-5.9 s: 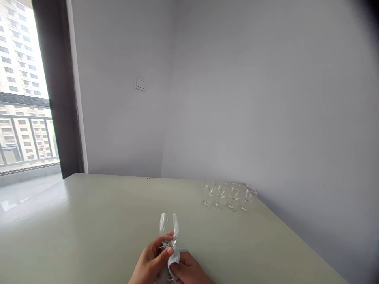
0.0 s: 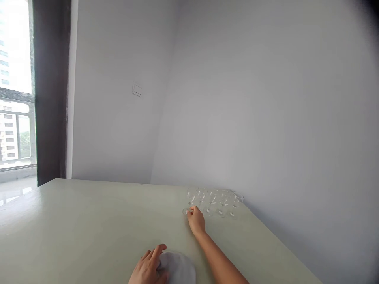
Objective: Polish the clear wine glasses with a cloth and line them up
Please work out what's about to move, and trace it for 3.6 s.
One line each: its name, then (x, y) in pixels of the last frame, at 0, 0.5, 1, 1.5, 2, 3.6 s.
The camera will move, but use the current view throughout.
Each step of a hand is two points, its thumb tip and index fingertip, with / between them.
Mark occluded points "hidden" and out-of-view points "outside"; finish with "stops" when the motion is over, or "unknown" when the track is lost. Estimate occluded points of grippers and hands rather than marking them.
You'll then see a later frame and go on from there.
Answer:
white polishing cloth: (177, 269) (167, 267) (175, 264) (158, 266) (182, 251) hidden
left hand: (156, 276)/(164, 251) (159, 256)/(163, 243) (159, 246)/(148, 255) (150, 243)/(149, 241) (145, 238)/(143, 235) (137, 234)/(134, 228)
right hand: (188, 210)/(189, 211) (179, 258)/(185, 251) (196, 243)/(199, 241) outside/(148, 270) (178, 274)/(173, 247) unknown

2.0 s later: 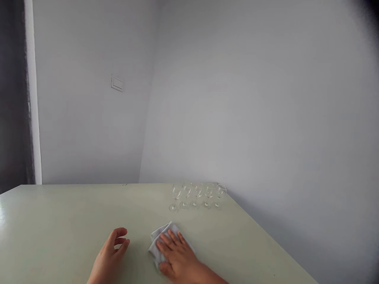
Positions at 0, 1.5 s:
left hand: (126, 238)/(125, 235) (117, 235)/(114, 229)

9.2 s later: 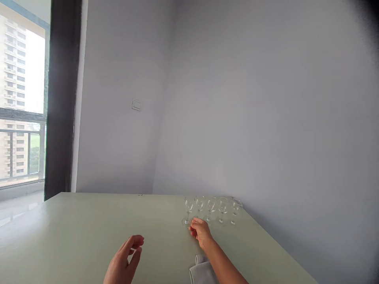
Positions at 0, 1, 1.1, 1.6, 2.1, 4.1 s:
clear wine glass: (188, 211) (124, 237) (123, 236) (125, 237) (98, 230) (59, 222)
clear wine glass: (199, 208) (199, 208) (199, 208) (188, 210) (160, 230) (131, 237)
left hand: (139, 248)/(141, 246) (134, 237)/(135, 248) (133, 236)/(133, 251) (132, 238)/(131, 252) (107, 234)/(109, 235) (132, 245)/(128, 228)
right hand: (190, 221)/(189, 219) (179, 224)/(178, 221) (194, 216)/(193, 216) (182, 211)/(181, 212) (150, 234)/(149, 237) (134, 254)/(136, 246)

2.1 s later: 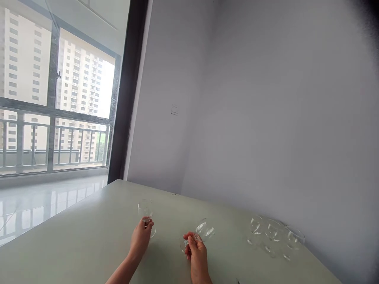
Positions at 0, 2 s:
clear wine glass: (146, 216) (124, 201)
clear wine glass: (200, 234) (174, 232)
left hand: (151, 221)/(153, 223) (174, 239)/(169, 222)
right hand: (189, 235)/(187, 236) (176, 248)/(176, 242)

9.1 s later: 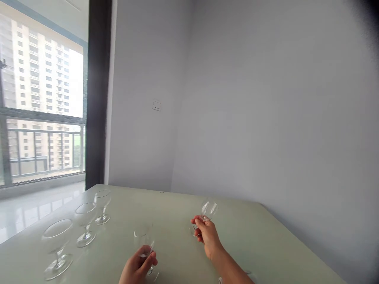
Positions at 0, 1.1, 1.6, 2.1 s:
clear wine glass: (146, 247) outside (21, 279) (33, 269)
clear wine glass: (205, 216) (178, 240) (177, 239) (174, 240)
left hand: (156, 250)/(154, 262) outside (39, 276)/(37, 276) (34, 281)/(30, 272)
right hand: (195, 218)/(195, 219) (165, 244)/(163, 244) (164, 245)/(161, 246) (163, 245)/(160, 245)

